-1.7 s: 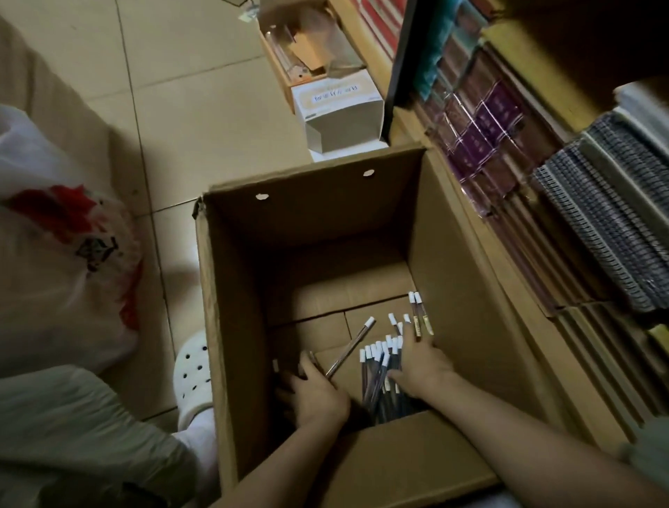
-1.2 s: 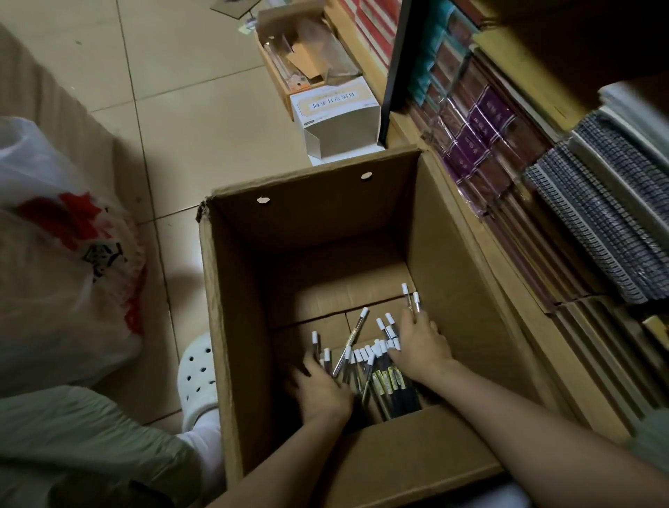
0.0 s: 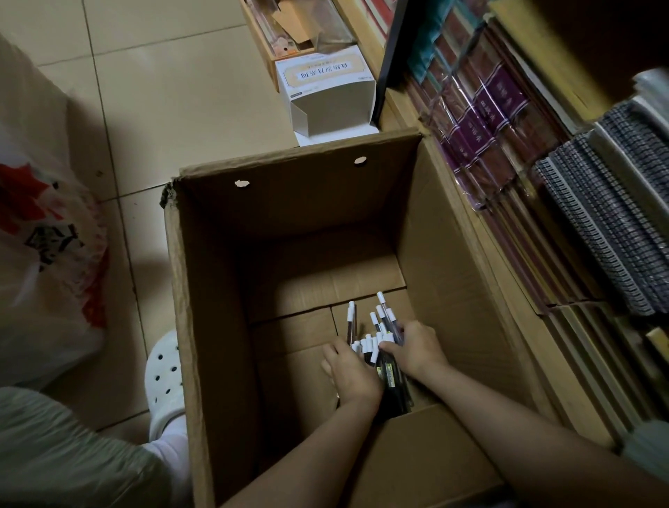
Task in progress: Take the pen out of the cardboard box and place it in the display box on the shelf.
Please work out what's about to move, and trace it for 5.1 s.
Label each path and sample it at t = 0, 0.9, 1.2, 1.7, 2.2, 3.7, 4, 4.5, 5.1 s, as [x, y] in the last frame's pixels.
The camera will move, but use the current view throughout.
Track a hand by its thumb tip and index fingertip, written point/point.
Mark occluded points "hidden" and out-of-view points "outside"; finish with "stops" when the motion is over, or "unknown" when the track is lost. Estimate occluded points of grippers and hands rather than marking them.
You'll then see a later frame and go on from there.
bunch of white-capped pens: [361, 356] [347, 300] [417, 222] outside outside outside outside outside outside
left hand: [354, 355]/[347, 345] [359, 271]/[359, 269] [586, 140]/[532, 200] unknown
right hand: [380, 341]/[388, 333] [388, 259]/[384, 262] [531, 175]/[501, 156] unknown

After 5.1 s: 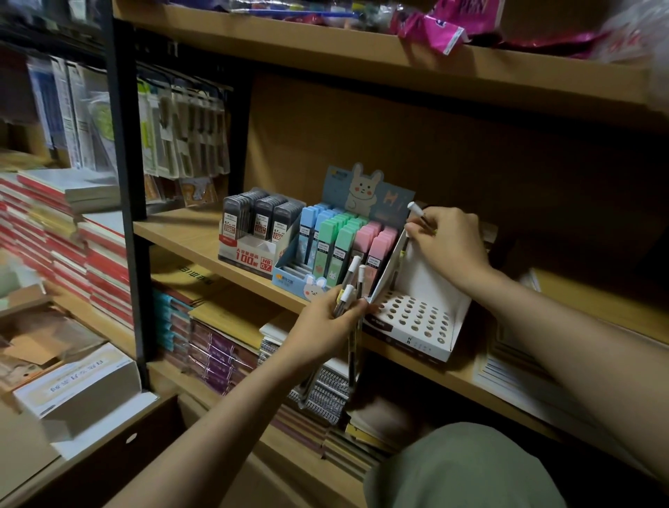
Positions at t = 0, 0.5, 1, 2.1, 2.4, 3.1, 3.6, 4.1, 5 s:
bunch of white-capped pens: [343, 319] [348, 321] [344, 329] [345, 329] [343, 321] [314, 324] [325, 329] [335, 329] [334, 327]
white-capped pen: [429, 225] [420, 236] [423, 258] [402, 265] hidden hidden hidden hidden hidden
white-capped pen: hidden hidden hidden hidden hidden [398, 271] [416, 256] [408, 264] [399, 267]
left hand: [365, 301]/[368, 308] [375, 301]/[374, 305] [365, 297]/[375, 304] [367, 299]/[371, 307] [362, 288]/[370, 297] [341, 279]/[345, 293] [375, 288]/[361, 300] [364, 295]/[360, 309] [360, 292]/[358, 304]
right hand: [409, 220]/[410, 225] [406, 234]/[410, 240] [415, 217]/[407, 215] [408, 235]/[406, 224] [404, 229]/[410, 209] [409, 238]/[407, 213] [426, 230]/[427, 211] [422, 242]/[420, 222] [408, 246]/[403, 224]

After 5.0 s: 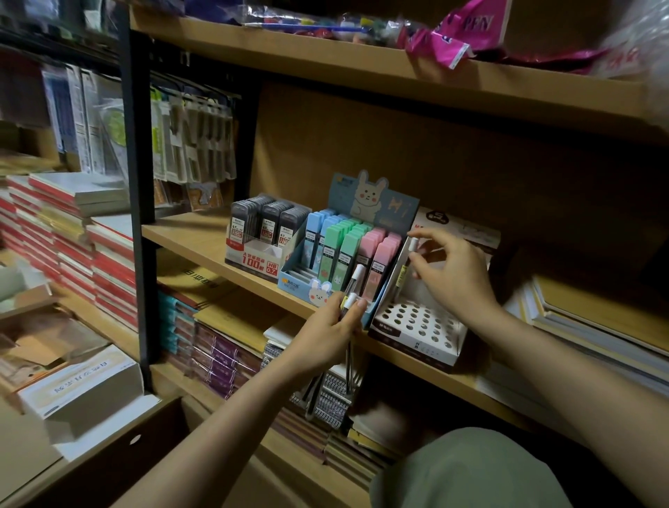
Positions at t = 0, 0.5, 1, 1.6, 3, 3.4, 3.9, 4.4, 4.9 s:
bunch of white-capped pens: [340, 330] [339, 323] [320, 299] [313, 290] [354, 317] stops
white-capped pen: hidden [376, 345] [378, 343] [363, 341] [405, 267] [399, 277] [401, 275] [403, 273] hidden
white-capped pen: hidden hidden hidden hidden [360, 294] [361, 294] [367, 284] [422, 258] [402, 275]
left hand: [365, 296]/[363, 308] [365, 268]/[379, 288] [332, 251]/[334, 262] [322, 252]/[327, 269] [383, 308]/[378, 312] [382, 307]/[376, 311] [389, 300]/[391, 301] [376, 300]/[378, 305] [377, 309]/[380, 312]
right hand: [412, 251]/[408, 230] [362, 322]/[364, 281] [351, 327]/[352, 349] [344, 319]/[329, 335] [410, 241]/[403, 222] [402, 254]/[404, 232] [365, 262]/[365, 236] [424, 236]/[443, 216] [399, 256]/[417, 247]

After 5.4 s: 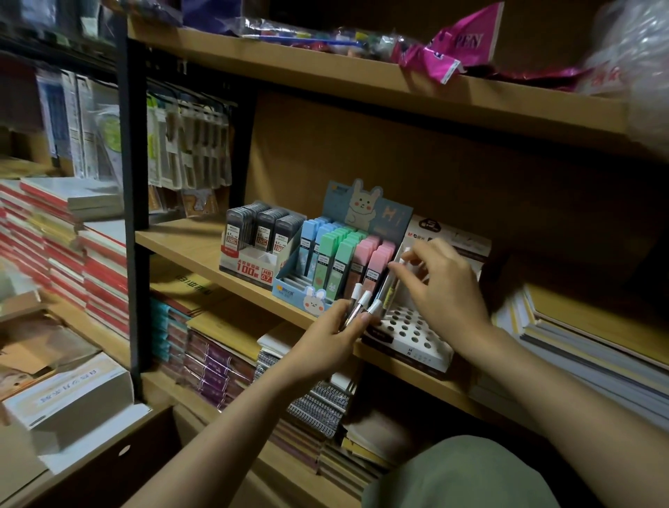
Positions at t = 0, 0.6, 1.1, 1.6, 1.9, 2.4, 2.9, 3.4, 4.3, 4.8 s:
bunch of white-capped pens: [347, 323] [342, 326] [337, 321] [344, 328] [346, 327] [346, 315] [351, 309] [368, 307] hidden hidden
white-capped pen: hidden [374, 299] [406, 279] [402, 280] [398, 286] [391, 291] hidden hidden hidden hidden
white-capped pen: hidden hidden hidden hidden hidden hidden [390, 289] [437, 265] [412, 281] [412, 277]
white-capped pen: hidden hidden hidden hidden hidden hidden hidden hidden [383, 342] [390, 309]
left hand: [369, 312]/[372, 316] [362, 293]/[372, 304] [350, 299]/[360, 311] [361, 310]/[367, 319] [363, 316]/[373, 317] [364, 306]/[373, 307] [372, 306]/[378, 313] [372, 312]/[383, 316] [387, 343]/[400, 329] [388, 322]/[399, 319]
right hand: [392, 264]/[400, 260] [383, 273]/[389, 263] [418, 252]/[427, 240] [412, 255]/[418, 248] [409, 263]/[413, 256] [396, 273]/[403, 246] [408, 269]/[402, 249] [436, 245]/[445, 223] [418, 250]/[420, 242] [405, 294]/[407, 275]

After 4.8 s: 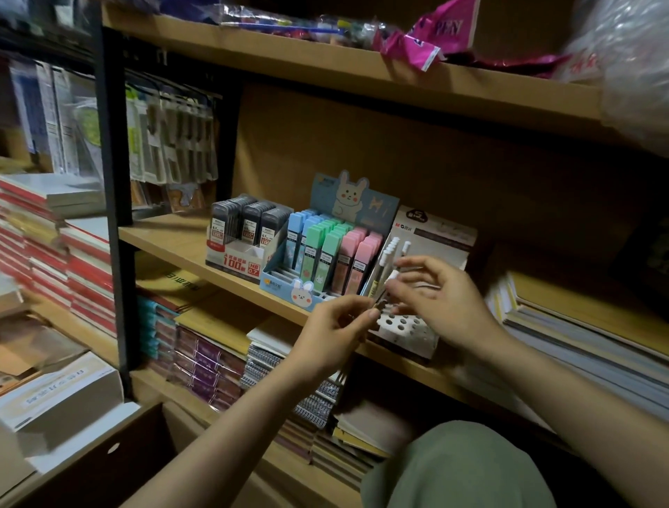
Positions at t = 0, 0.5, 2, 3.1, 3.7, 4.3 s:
white-capped pen: [376, 299] [415, 257] [395, 273] hidden hidden hidden
left hand: [374, 312]/[385, 309] [384, 347]/[386, 310] [378, 358]/[385, 315] outside outside outside
right hand: [390, 283]/[392, 265] [419, 227]/[438, 216] [403, 250]/[402, 245] outside outside outside

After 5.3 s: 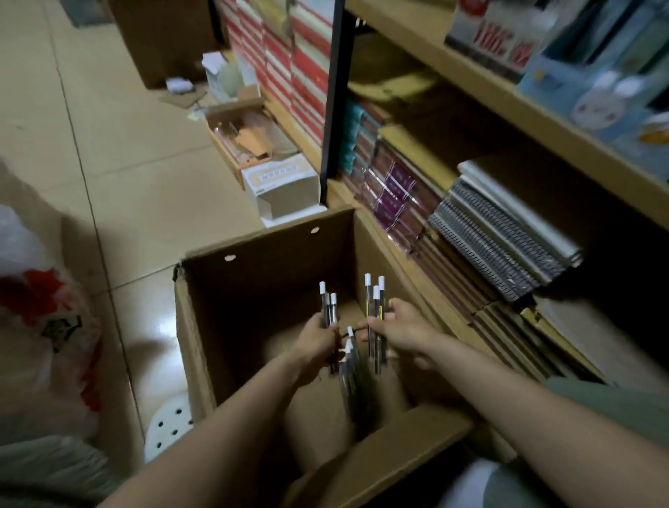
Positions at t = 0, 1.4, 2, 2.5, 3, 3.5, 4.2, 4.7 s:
bunch of white-capped pens: [330, 327] outside outside outside outside outside outside outside
white-capped pen: [377, 330] outside outside outside outside outside outside hidden
left hand: [336, 324]/[341, 320] outside outside outside outside outside outside outside
right hand: [366, 318]/[367, 309] outside outside outside outside outside outside outside

